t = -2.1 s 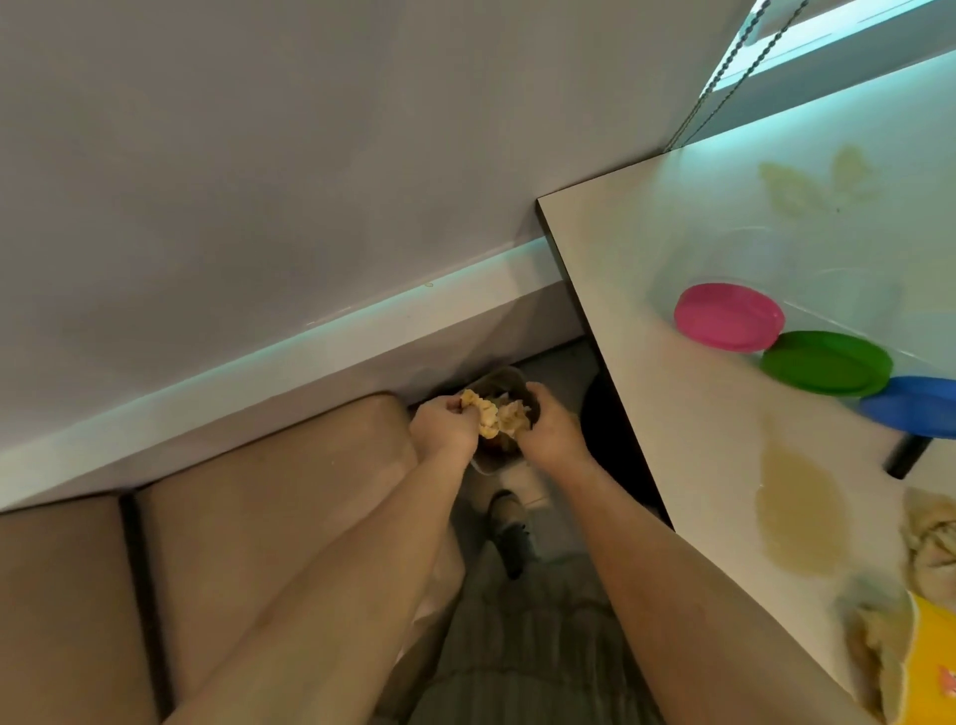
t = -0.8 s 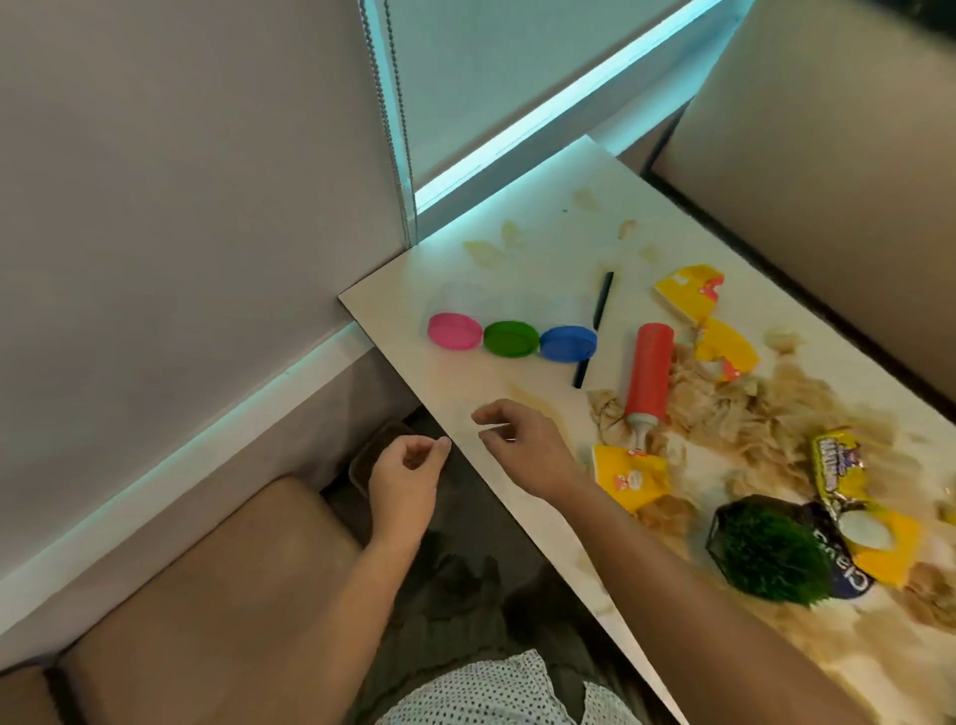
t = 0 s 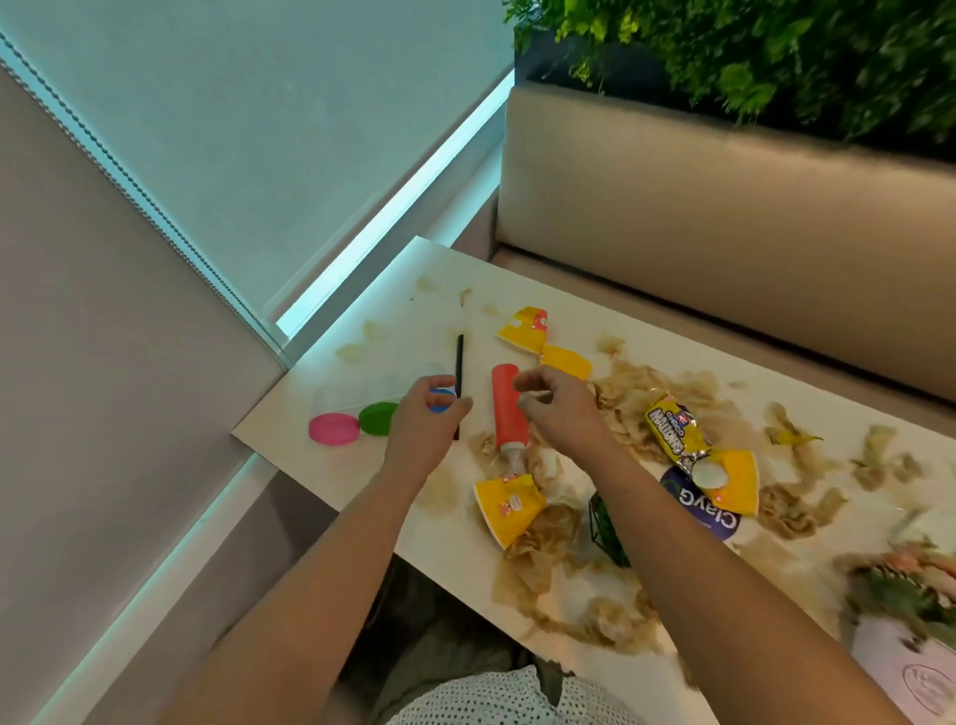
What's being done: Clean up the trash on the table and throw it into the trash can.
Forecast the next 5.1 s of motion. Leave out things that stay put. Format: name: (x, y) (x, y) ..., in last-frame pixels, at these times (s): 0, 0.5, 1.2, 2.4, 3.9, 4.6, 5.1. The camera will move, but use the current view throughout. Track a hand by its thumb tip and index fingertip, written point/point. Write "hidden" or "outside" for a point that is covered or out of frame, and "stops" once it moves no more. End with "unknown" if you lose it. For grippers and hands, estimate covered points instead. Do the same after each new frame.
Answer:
black straw: (459, 386) (459, 386) (466, 384) (416, 309) (475, 307) (494, 342) (497, 356)
tiny brown tissue scrap: (465, 296) (465, 296) (465, 296) (465, 296) (490, 323) hidden hidden
small crumpled brown tissue: (609, 345) (609, 345) (609, 345) (609, 345) (609, 345) (622, 362) (545, 390)
left hand: (468, 396)/(455, 380) (420, 320)/(417, 310) (416, 313)/(415, 304) (416, 305)/(416, 307) (475, 309)/(478, 311) (495, 344)/(498, 349) (500, 357)/(503, 361)
right hand: (524, 395)/(516, 382) (479, 364)/(455, 339) (471, 369)/(460, 369) (463, 306)/(468, 295) (486, 308)/(480, 302) (622, 370)/(614, 359) (546, 392)/(538, 384)

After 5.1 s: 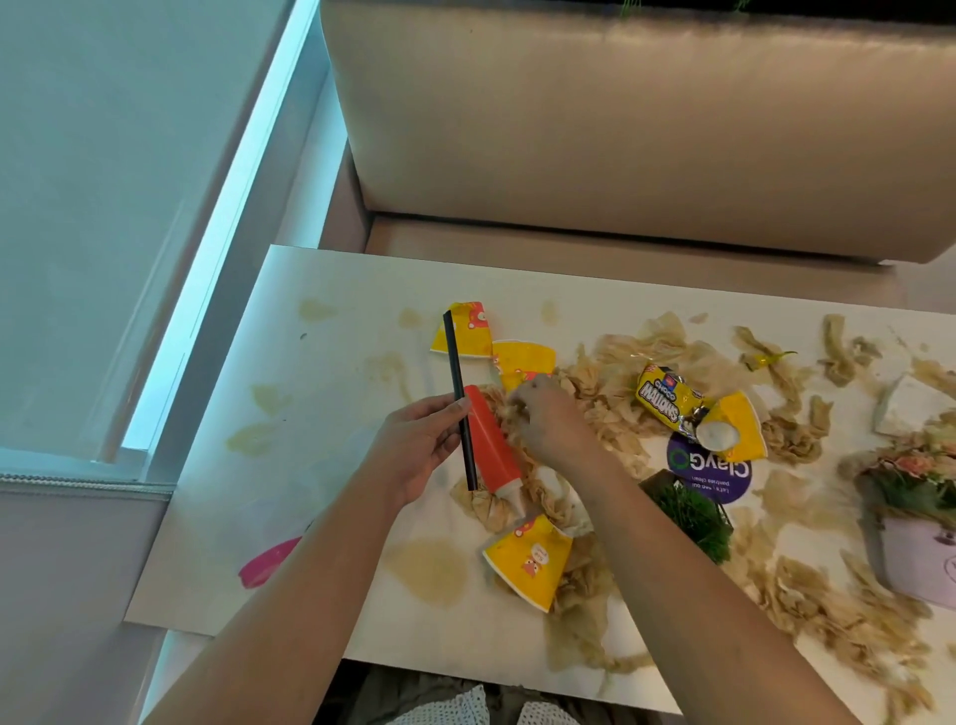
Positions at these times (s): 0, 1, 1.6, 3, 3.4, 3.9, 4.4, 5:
black straw: (460, 401) (556, 440) (501, 463) (485, 550) (403, 638) outside outside (330, 649)
small crumpled brown tissue: (517, 404) (595, 443) (546, 457) (528, 539) (440, 620) outside outside (351, 658)
pale torn tissue strip: hidden hidden hidden (584, 464) (509, 553) outside outside (348, 654)
left hand: (467, 404)/(468, 402) (585, 463)/(574, 439) (543, 471)/(524, 462) (525, 567)/(507, 549) (439, 651)/(417, 633) outside outside (332, 669)/(343, 666)
right hand: (526, 413)/(511, 404) (615, 451)/(601, 435) (614, 466)/(601, 436) (608, 460)/(602, 460) (532, 536)/(528, 535) outside (308, 721)/(305, 719) (350, 652)/(354, 649)

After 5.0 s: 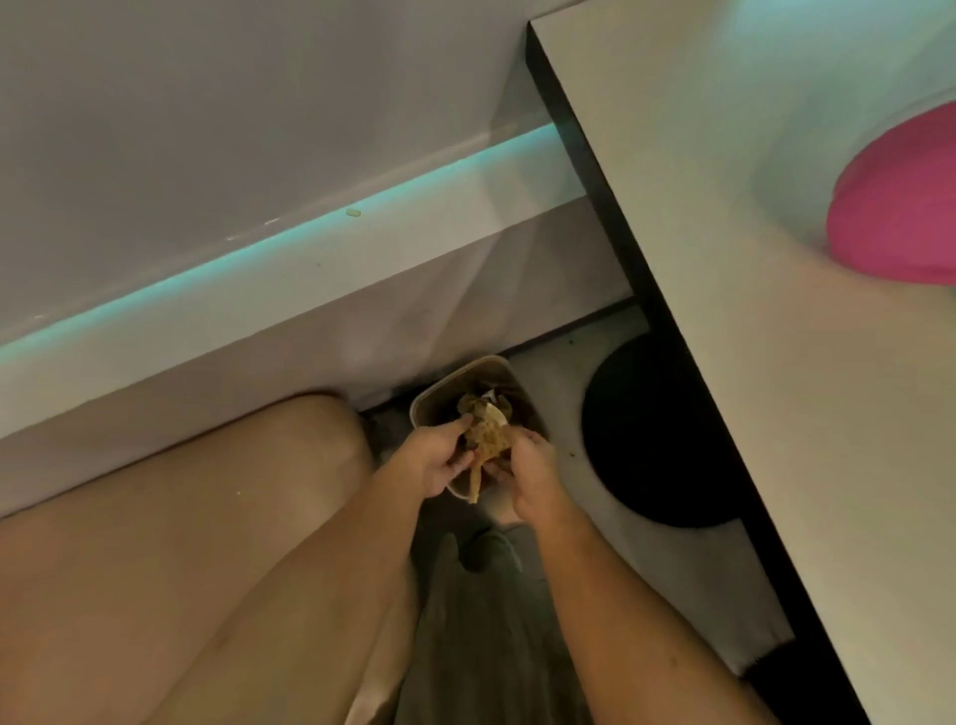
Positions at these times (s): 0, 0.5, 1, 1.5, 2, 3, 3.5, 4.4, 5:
flattened yellow paper cup: outside outside outside outside outside outside outside outside (429, 574)
folded brown tissue piece: hidden hidden hidden hidden hidden outside outside hidden (716, 659)
left hand: (473, 421)/(477, 431) (455, 424)/(453, 425) (484, 524)/(496, 489) unknown
right hand: (499, 432)/(498, 431) (512, 437)/(511, 431) (552, 519)/(529, 494) unknown

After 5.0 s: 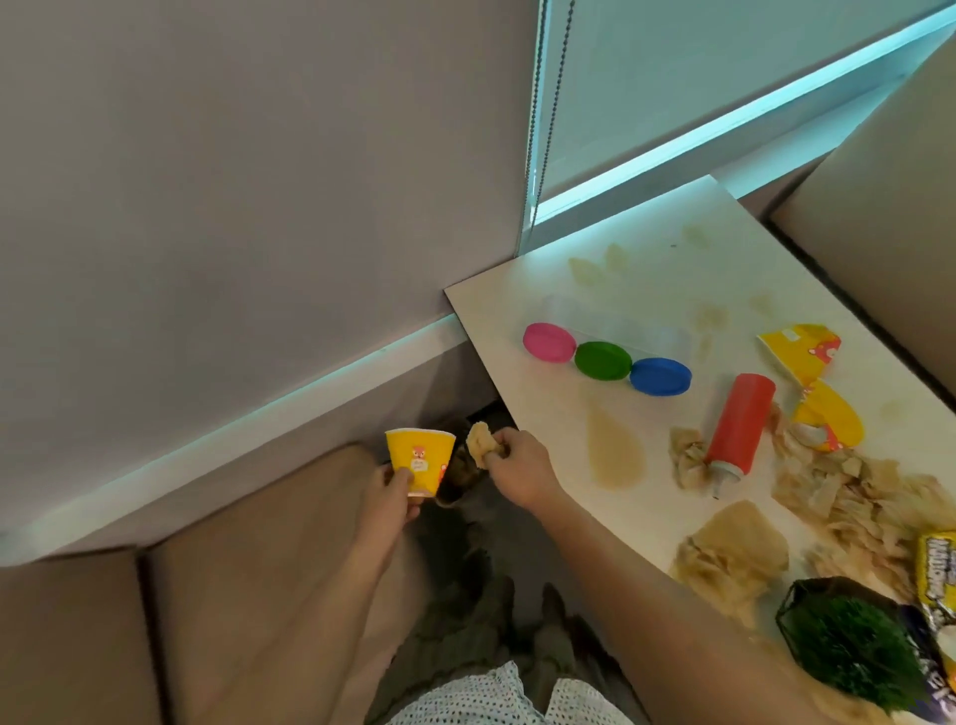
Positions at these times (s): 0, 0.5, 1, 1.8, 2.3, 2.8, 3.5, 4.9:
flattened yellow paper cup: (420, 459) (431, 471) (448, 473) stops
folded brown tissue piece: (481, 442) (456, 434) (453, 432) hidden hidden hidden hidden hidden
balled brown tissue: (689, 456) (689, 456) (689, 456) (689, 456) hidden hidden (664, 389) (619, 384)
small brown tissue shred: hidden hidden hidden hidden hidden (785, 417) hidden (764, 387)
left hand: (405, 472)/(408, 470) (414, 441)/(403, 452) (423, 429)/(402, 442) (497, 395)/(485, 378) (623, 409)/(620, 382) (653, 414)/(651, 394) (705, 385)/(705, 383) (645, 382)/(645, 377)
right hand: (492, 451)/(491, 454) (455, 432)/(459, 439) (455, 448)/(467, 428) (547, 425)/(541, 409) (677, 461)/(670, 419) (676, 463)/(669, 445) (784, 409)/(781, 386) (745, 391)/(743, 374)

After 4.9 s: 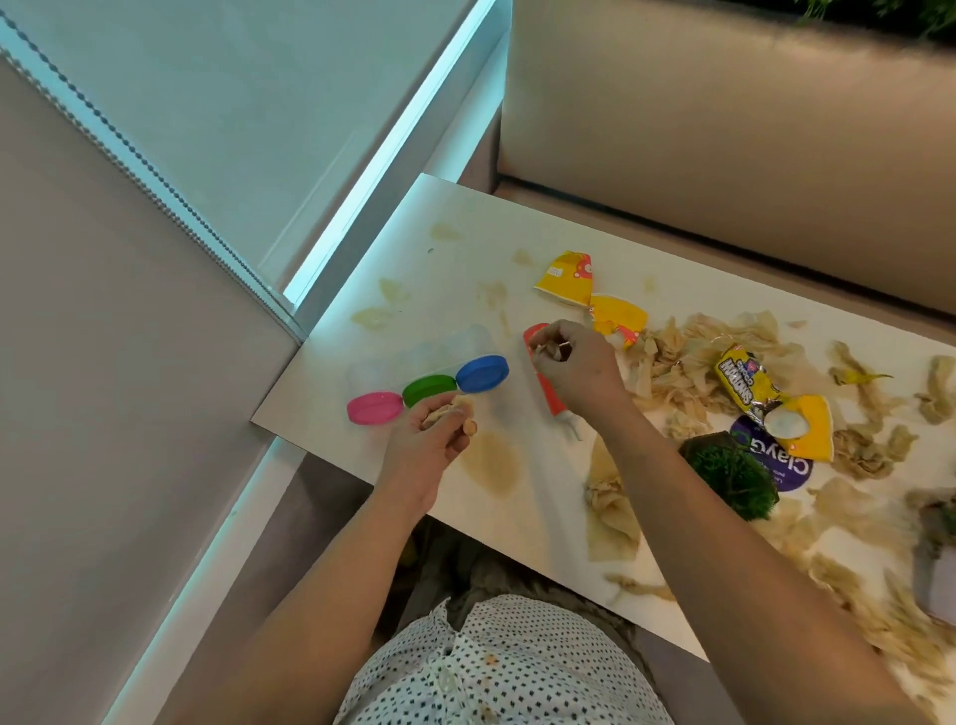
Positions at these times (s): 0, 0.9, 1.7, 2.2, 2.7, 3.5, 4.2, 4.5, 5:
balled brown tissue: (453, 414) (316, 559) (352, 541) hidden hidden hidden hidden hidden hidden
small brown tissue shred: (553, 347) (365, 543) hidden hidden hidden hidden hidden hidden hidden
large soaked brown napkin: (611, 502) (611, 502) (611, 502) (611, 502) (625, 476) (655, 517) (637, 500) (643, 525) (640, 542)
twisted brown tissue: hidden hidden hidden hidden (690, 587) (690, 587) (690, 587) (667, 590) (665, 593)
left hand: (464, 408)/(464, 399) (325, 555)/(317, 550) (328, 575)/(314, 565) (420, 531)/(411, 510) (628, 527)/(617, 479) (637, 539)/(643, 524) (654, 536)/(645, 522) (663, 558)/(651, 553) (666, 573)/(652, 567)
right hand: (543, 358)/(532, 348) (358, 541)/(357, 534) (363, 554)/(360, 547) (453, 535)/(436, 531) (723, 531)/(703, 516) (701, 532)/(678, 471) (738, 562)/(719, 538) (702, 628)/(676, 576) (728, 606)/(687, 584)

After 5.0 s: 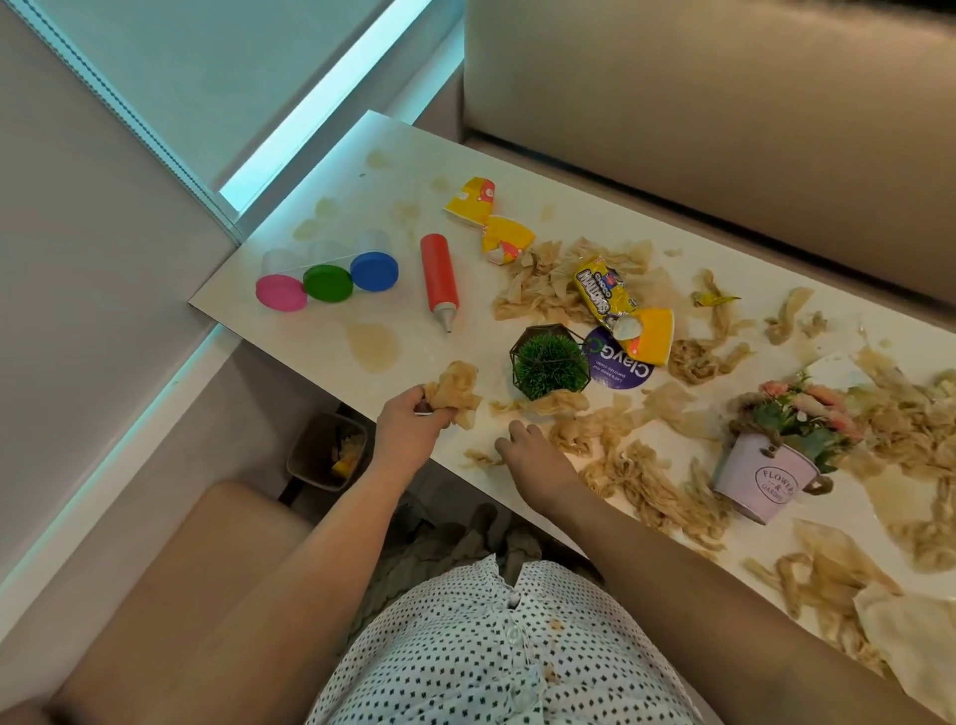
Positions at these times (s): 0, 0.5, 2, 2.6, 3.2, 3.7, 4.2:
large soaked brown napkin: (453, 392) (444, 376) (249, 425) (319, 451) (339, 455) stops
twisted brown tissue: (493, 456) (481, 403) (248, 399) (316, 436) hidden hidden hidden
left hand: (459, 409)/(452, 407) (440, 389)/(444, 389) (207, 409)/(209, 414) (297, 446)/(299, 452) (246, 433)/(241, 432) (274, 409)/(269, 396) (475, 413)/(470, 393)
right hand: (534, 463)/(507, 446) (495, 396)/(485, 392) (247, 388)/(238, 386) (313, 437)/(310, 426) (286, 438)/(277, 411) (314, 395)/(290, 364) (537, 422)/(529, 397)

